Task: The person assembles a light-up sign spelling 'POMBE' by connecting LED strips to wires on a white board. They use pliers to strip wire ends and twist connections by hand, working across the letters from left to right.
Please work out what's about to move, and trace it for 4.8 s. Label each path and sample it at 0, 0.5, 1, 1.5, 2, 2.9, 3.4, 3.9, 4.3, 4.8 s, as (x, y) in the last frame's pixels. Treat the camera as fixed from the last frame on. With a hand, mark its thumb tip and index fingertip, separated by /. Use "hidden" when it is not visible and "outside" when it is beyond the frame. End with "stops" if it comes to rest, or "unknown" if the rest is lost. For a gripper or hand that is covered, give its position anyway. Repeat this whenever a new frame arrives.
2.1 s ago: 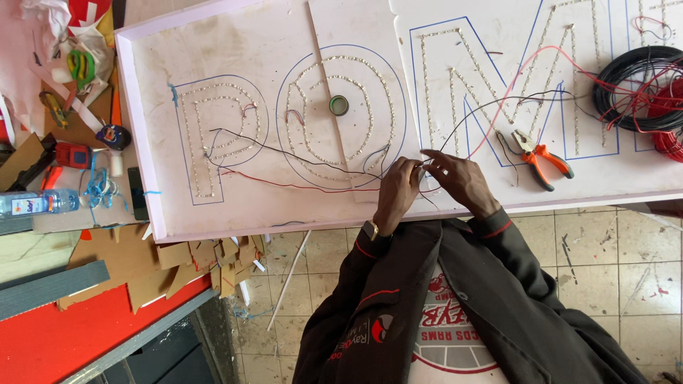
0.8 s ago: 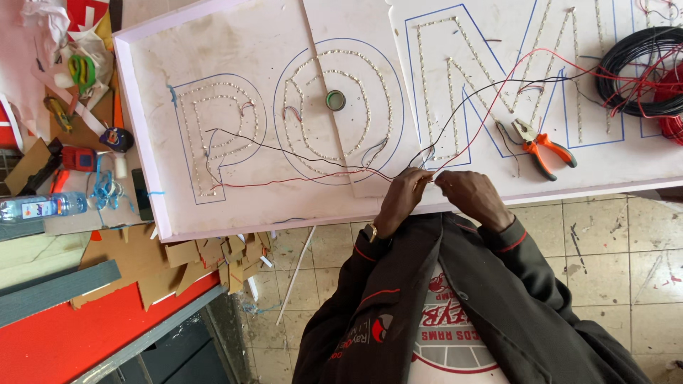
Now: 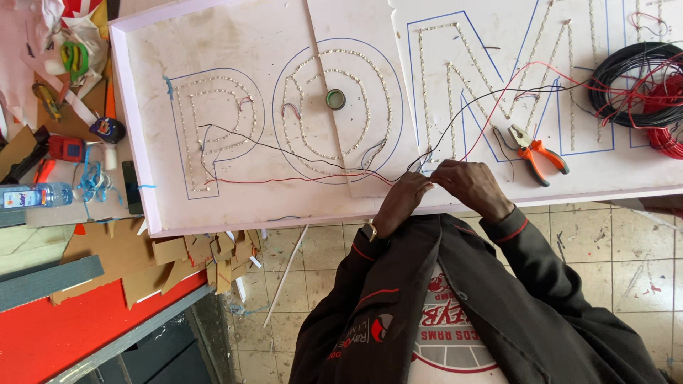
red wire strand: (430, 181) (428, 181) (428, 173) (429, 170) (428, 172) (424, 169) (425, 169) (425, 174) (425, 171) (427, 168)
left hand: (431, 184)/(437, 182) (431, 187)/(431, 186) (431, 181)/(430, 179) (427, 173)/(431, 173) (426, 177)/(432, 175) (419, 168)/(425, 168) (422, 170)/(427, 168) (422, 175)/(428, 171) (423, 178)/(423, 175) (421, 173)/(428, 170)
right hand: (434, 179)/(434, 181) (428, 175)/(430, 177) (432, 165)/(431, 166) (431, 179)/(434, 169) (430, 168)/(431, 170) (426, 172)/(432, 173) (429, 172)/(432, 172) (429, 176)/(430, 167) (430, 167)/(434, 168) (430, 162)/(428, 158)

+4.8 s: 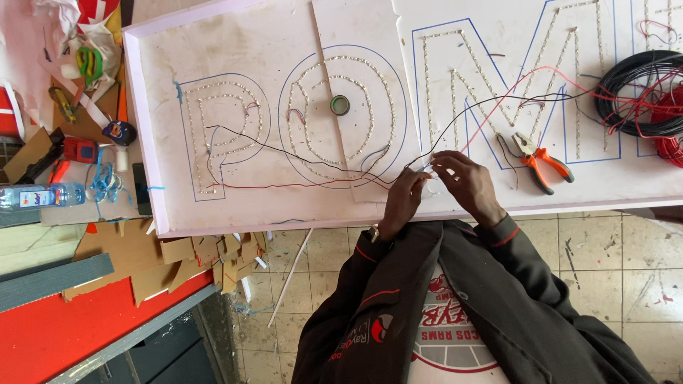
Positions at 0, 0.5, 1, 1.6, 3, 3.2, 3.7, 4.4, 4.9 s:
right hand: (432, 168)/(430, 165) (431, 178)/(437, 181) (428, 174)/(429, 175) (434, 161)/(430, 161) (433, 167)/(434, 168) (437, 171)/(439, 171) (426, 179)/(436, 183) (429, 169)/(436, 173) (427, 178)/(434, 166)

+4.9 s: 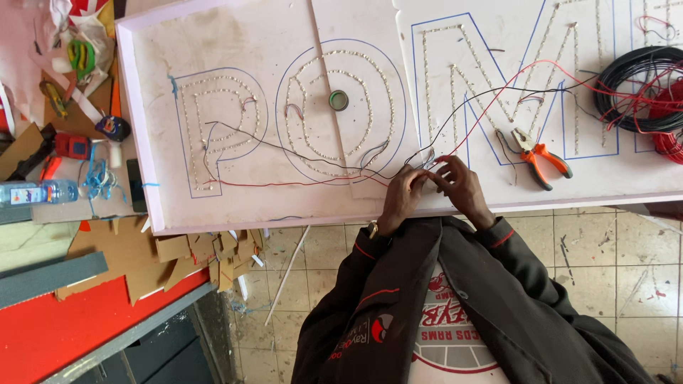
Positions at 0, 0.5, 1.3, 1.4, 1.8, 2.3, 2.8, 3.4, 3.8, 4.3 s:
black wire strand: (412, 158) (412, 160) (412, 161) (412, 161) (414, 161) (413, 162) (412, 161) (413, 162) (417, 170) (423, 166)
left hand: (425, 177)/(431, 177) (424, 180)/(428, 180) (423, 177)/(429, 174) (424, 178)/(429, 176) (425, 180)/(431, 181) (425, 180)/(429, 181) (422, 180)/(426, 180) (429, 178)/(429, 178) (433, 208)/(429, 182) (416, 176)/(412, 154)
right hand: (427, 175)/(434, 163) (428, 177)/(429, 177) (434, 178)/(429, 166) (429, 177)/(427, 173) (426, 167)/(436, 178) (428, 178)/(426, 168) (422, 173)/(426, 181) (434, 177)/(432, 165) (438, 176)/(434, 174) (432, 160)/(434, 155)

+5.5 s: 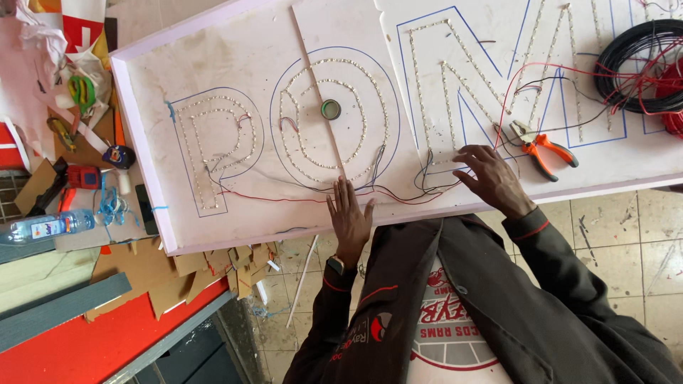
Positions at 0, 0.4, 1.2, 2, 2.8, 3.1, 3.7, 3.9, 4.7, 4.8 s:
orange-handled pliers: (537, 145) (537, 145) (537, 145) (537, 145) (537, 145) (547, 145) (665, 134) (681, 126) outside outside
coil of black wire: (642, 66) (642, 66) (642, 66) (642, 66) (642, 66) (642, 66) (649, 70) (653, 67) outside outside
red wire strand: (427, 196) (427, 196) (465, 186) (543, 126) (556, 124) (560, 122) (520, 141) (522, 143) (567, 118) (593, 102)
black wire strand: (425, 192) (425, 192) (460, 184) (536, 119) (572, 123) (562, 129) (549, 137) (552, 151) (569, 121) (577, 132)
left hand: (376, 200)/(350, 181) (389, 196)/(346, 183) (460, 191)/(465, 179) (530, 144)/(506, 120) (536, 138)/(532, 147) (545, 133)/(548, 130) (527, 148)/(507, 163) (514, 150)/(507, 170) (597, 139)/(561, 116) (640, 128)/(592, 81)
right hand: (456, 175)/(453, 161) (442, 177)/(446, 144) (473, 170)/(456, 166) (665, 119)/outside (577, 145)/(592, 126) (550, 160)/(555, 141) (658, 107)/(644, 108) outside/(670, 107) outside outside

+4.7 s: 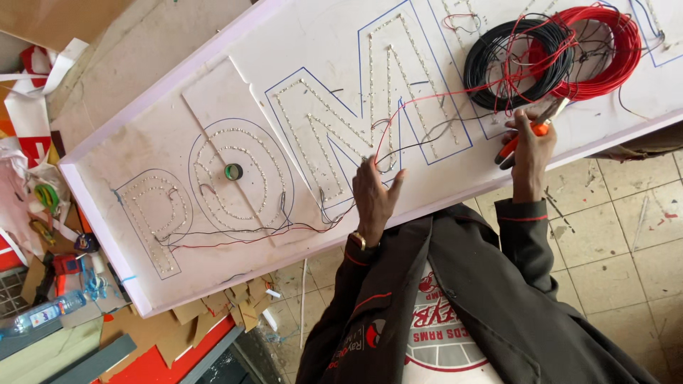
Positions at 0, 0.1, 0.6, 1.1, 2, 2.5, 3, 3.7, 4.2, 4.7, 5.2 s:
orange-handled pliers: (531, 130) (530, 129) (556, 103) (653, 60) (507, 119) (490, 122) (401, 163) (422, 184) (420, 174) (419, 185) (426, 199)
coil of black wire: (519, 64) (518, 65) (513, 66) (567, 55) (634, 34) stops
red wire strand: (376, 160) (382, 148) (421, 130) (495, 133) (477, 128) (392, 170) (382, 179) (392, 195) (393, 189) (382, 177) (385, 182)
black wire strand: (406, 148) (418, 155) (428, 142) (476, 141) (462, 151) (415, 166) (358, 197) (368, 201) (371, 201) (371, 226) (371, 226)
left hand: (404, 172)/(377, 156) (427, 159)/(372, 133) (494, 109)/(483, 111) (521, 129)/(527, 125) (503, 146)/(501, 146) (389, 181)/(381, 171) (379, 188)/(393, 178) (379, 204)/(382, 205) (385, 196)/(384, 189) (388, 192)/(383, 178) (384, 194)/(386, 185)
right hand: (520, 110)/(522, 115) (515, 107)/(520, 110) (532, 90)/(547, 97) (629, 49)/(650, 31) (500, 130)/(504, 116) (479, 127)/(488, 118) (383, 163)/(390, 159) (421, 182)/(409, 173) (419, 176)/(417, 169) (393, 181)/(405, 182) (418, 212)/(424, 206)

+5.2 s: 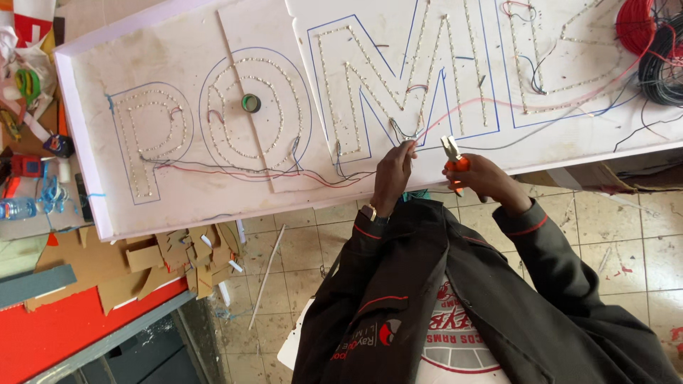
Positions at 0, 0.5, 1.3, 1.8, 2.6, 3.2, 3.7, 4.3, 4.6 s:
orange-handled pliers: (456, 162) (442, 150) (431, 137) (420, 136) (440, 147) (430, 137) (423, 139) (426, 135) (425, 133)
left hand: (412, 151)/(415, 144) (415, 147)/(419, 136) (425, 141)/(428, 142) (410, 143)/(419, 148) (406, 143)/(404, 144) (410, 142)/(410, 153) (405, 140)/(410, 142) (415, 136)/(425, 140) (413, 138)/(418, 140)
right hand: (443, 174)/(449, 172) (440, 160)/(451, 162) (439, 148)/(442, 142) (426, 147)/(435, 142) (444, 160)/(452, 160) (431, 148)/(444, 152) (423, 151)/(432, 159) (436, 142)/(443, 134) (437, 134)/(445, 134)

